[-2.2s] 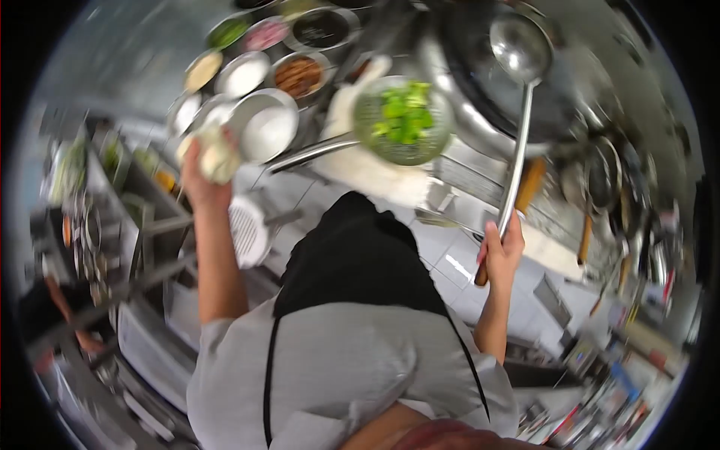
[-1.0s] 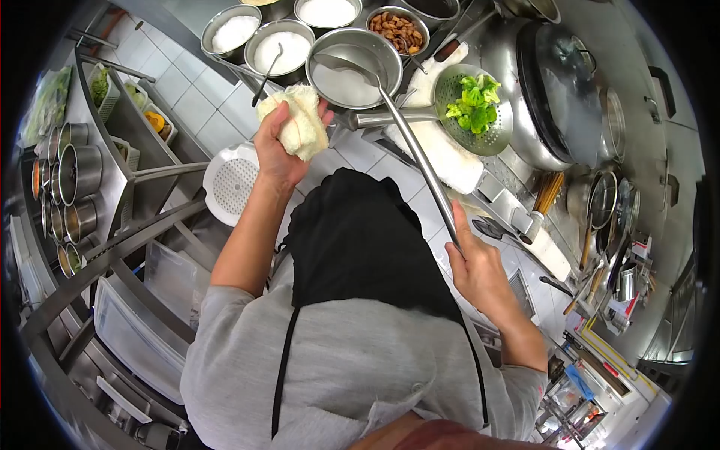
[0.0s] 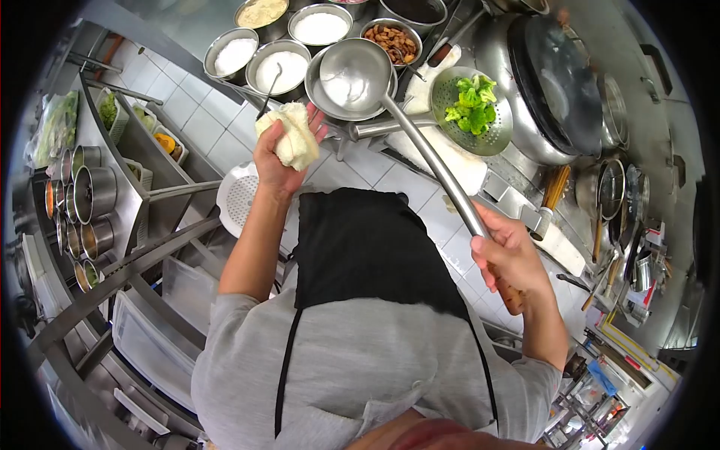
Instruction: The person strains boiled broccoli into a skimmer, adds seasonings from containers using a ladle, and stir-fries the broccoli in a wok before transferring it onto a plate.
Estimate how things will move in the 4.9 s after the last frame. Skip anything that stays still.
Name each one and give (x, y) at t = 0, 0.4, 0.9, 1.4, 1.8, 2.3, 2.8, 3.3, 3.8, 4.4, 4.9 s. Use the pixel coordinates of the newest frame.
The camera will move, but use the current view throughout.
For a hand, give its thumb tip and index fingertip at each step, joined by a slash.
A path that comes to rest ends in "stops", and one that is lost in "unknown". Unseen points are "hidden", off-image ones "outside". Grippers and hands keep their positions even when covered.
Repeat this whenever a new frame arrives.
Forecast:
long steel ladle with wooden handle: (409, 130) (410, 139) (410, 140) (414, 140) (452, 128) (642, 150) (638, 140) (630, 138) (648, 155) (603, 149) (595, 145)
pale yellow cloth: (291, 135) (297, 133) (296, 132) (297, 135) (265, 124) (362, 107) (438, 165) (474, 186) (506, 137) (534, 148) (523, 145)
left hand: (276, 121)/(301, 104) (284, 123)/(303, 104) (284, 122)/(303, 103) (286, 125)/(303, 105) (247, 112)/(268, 94) (361, 89)/(368, 84) (444, 147)/(433, 140) (486, 170)/(465, 157) (525, 143)/(493, 117) (544, 147)/(535, 139) (535, 143)/(524, 131)
right hand: (472, 244)/(466, 203) (480, 247)/(470, 207) (464, 244)/(463, 201) (487, 241)/(471, 206) (518, 246)/(483, 221) (640, 174)/(635, 176) (635, 142)/(635, 146) (624, 142)/(624, 144) (646, 163)/(645, 168) (605, 173)/(599, 167) (598, 168)/(594, 167)

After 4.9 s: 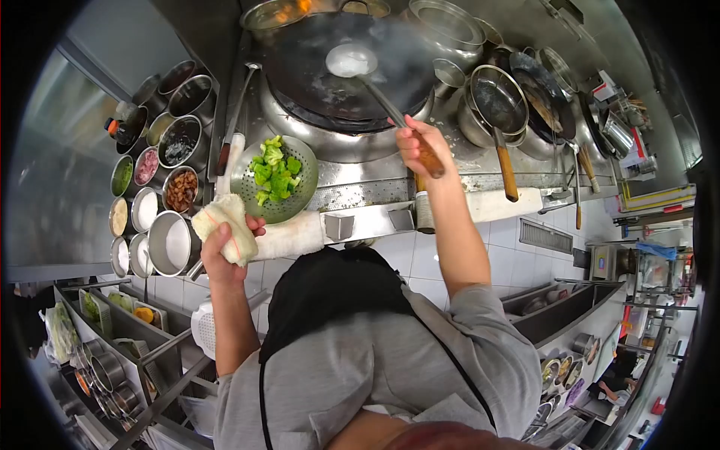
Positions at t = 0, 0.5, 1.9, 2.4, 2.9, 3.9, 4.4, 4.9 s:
long steel ladle with wooden handle: (380, 98) (400, 103) (380, 114) (372, 97) (385, 95) (418, 114) (371, 104) (394, 108)
pale yellow cloth: (228, 227) (236, 220) (288, 178) (246, 272) (260, 286) (260, 174) (242, 267) (344, 124)
perforated steel skimmer: (272, 181) (272, 181) (272, 181) (272, 187) (270, 181) (243, 64) (256, 178) (260, 177)
green broccoli florets: (274, 172) (274, 172) (274, 172) (271, 176) (266, 172) (362, 71) (339, 81) (339, 82)
left hand: (221, 225)/(241, 202) (232, 215)/(246, 202) (301, 173)/(299, 168) (254, 273)/(246, 259) (261, 288)/(264, 272) (270, 179)/(253, 164) (245, 265)/(229, 243) (342, 102)/(352, 111)
right hand: (409, 114)/(401, 119) (412, 144)/(406, 134) (396, 159)/(390, 150) (402, 126)/(393, 122) (394, 124)/(392, 115) (418, 176)/(423, 154) (400, 165)/(396, 142) (427, 184)/(427, 157)

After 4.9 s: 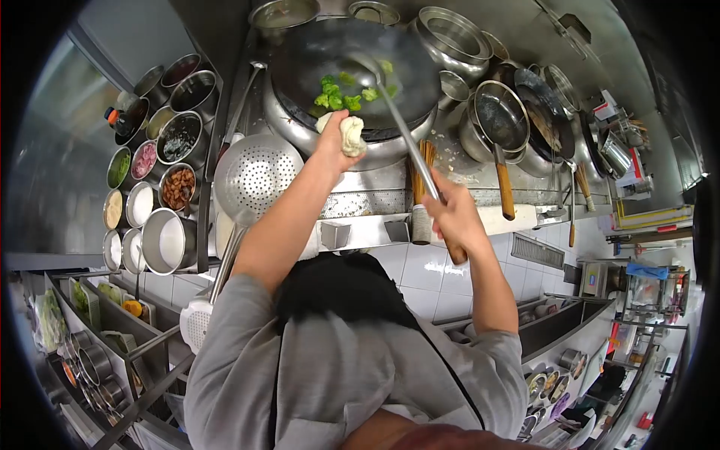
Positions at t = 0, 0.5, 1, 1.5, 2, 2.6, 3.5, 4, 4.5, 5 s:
long steel ladle with wooden handle: (399, 121) (409, 120) (402, 158) (403, 158) (424, 119) (404, 129) (412, 124) (400, 112) (403, 148) (401, 133)
pale yellow cloth: (347, 133) (347, 143) (349, 147) (347, 140) (349, 154) (352, 127) (355, 147) (353, 130) (356, 134) (350, 158)
green broccoli florets: (347, 91) (357, 79) (367, 97) (371, 87) (374, 51) (359, 86) (353, 75) (360, 84) (361, 82) (365, 53)
large black wok: (353, 77) (357, 78) (358, 83) (358, 78) (358, 85) (355, 78) (362, 82) (359, 78) (359, 79) (361, 94)
left hand: (346, 110)/(356, 120) (351, 138)/(351, 137) (347, 128)/(354, 130) (344, 126)/(352, 129) (350, 141)/(352, 142) (354, 111)/(358, 114) (358, 133)/(361, 137) (357, 119)/(359, 123) (355, 119)/(359, 121) (351, 145)/(353, 145)
right hand: (427, 200)/(429, 173) (442, 184)/(442, 156) (456, 232)/(447, 210) (453, 232)/(447, 197) (460, 200)/(462, 169) (444, 199)/(443, 167) (444, 178)/(444, 169) (421, 161)/(424, 135) (459, 217)/(452, 192) (445, 208)/(446, 174)

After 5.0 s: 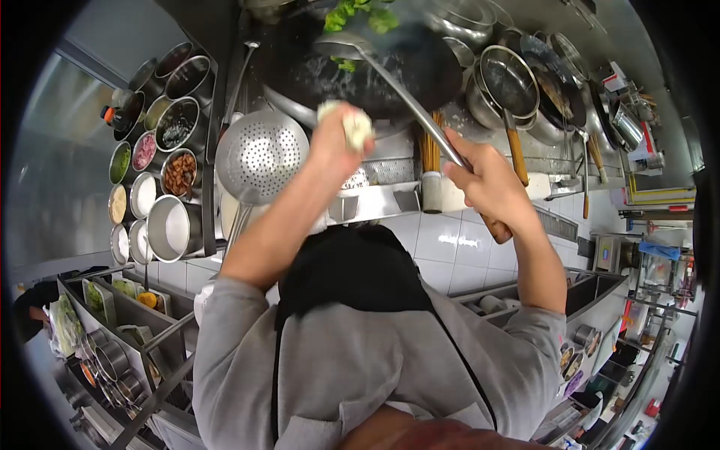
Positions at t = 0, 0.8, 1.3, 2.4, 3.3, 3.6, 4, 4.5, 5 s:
long steel ladle with wooden handle: (403, 94) (411, 118) (411, 63) (432, 90) (412, 100) (445, 120) (426, 117) (436, 97) (568, 240)
pale yellow cloth: (351, 125) (351, 115) (349, 106) (351, 109) (354, 120) (339, 142) (320, 138) (352, 125) (361, 130)
green broccoli florets: (358, 17) (362, 54) (358, 45) (348, 45) (365, 46) (395, 67) (379, 59) (377, 40) (570, 136)
large black wok: (360, 62) (358, 56) (360, 53) (358, 53) (378, 57) (365, 64) (378, 62) (390, 55) (390, 59)
left hand: (351, 112)/(354, 111) (350, 89)/(356, 94) (350, 91)/(354, 96) (352, 94)/(356, 97) (354, 103)/(358, 109) (347, 131)/(347, 130) (331, 127)/(329, 129) (356, 110)/(356, 113) (367, 110)/(374, 114)
right hand: (454, 171)/(454, 137) (474, 187)/(461, 164) (444, 131)/(446, 97) (467, 161)/(467, 143) (460, 135)/(430, 130) (491, 159)/(467, 153) (465, 159)/(444, 151) (483, 159)/(458, 142) (544, 283)/(543, 273)

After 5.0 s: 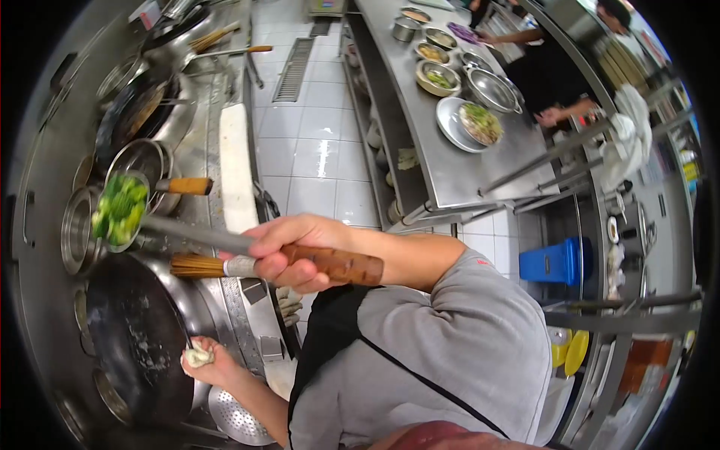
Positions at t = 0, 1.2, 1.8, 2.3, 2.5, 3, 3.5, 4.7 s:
long steel ladle with wooden handle: (197, 233) (509, 115) (364, 76) (71, 224) (77, 218) (83, 243) (140, 319) (75, 241)
pale yellow cloth: (199, 355) (176, 360) (177, 350) (179, 351) (182, 352) (182, 353) (266, 409) (183, 396)
perforated steel skimmer: (240, 414) (240, 414) (240, 414) (240, 414) (240, 414) (240, 414) (240, 414) (132, 368)
green broccoli florets: (120, 209) (493, 93) (493, 93) (493, 93) hidden hidden hidden hidden
left hand: (181, 354)/(183, 346) (163, 357)/(166, 347) (165, 350)/(167, 348) (169, 350)/(172, 348) (172, 350)/(175, 348) (173, 351)/(174, 350) (259, 404)/(254, 403) (174, 400)/(178, 390)
right hand: (258, 243)/(242, 258) (494, 139)/(495, 133) (427, 135)/(397, 121) (89, 222)/(90, 223) (93, 220)/(95, 219) (76, 224)/(79, 220) (141, 285)/(148, 298) (71, 229)/(74, 226)

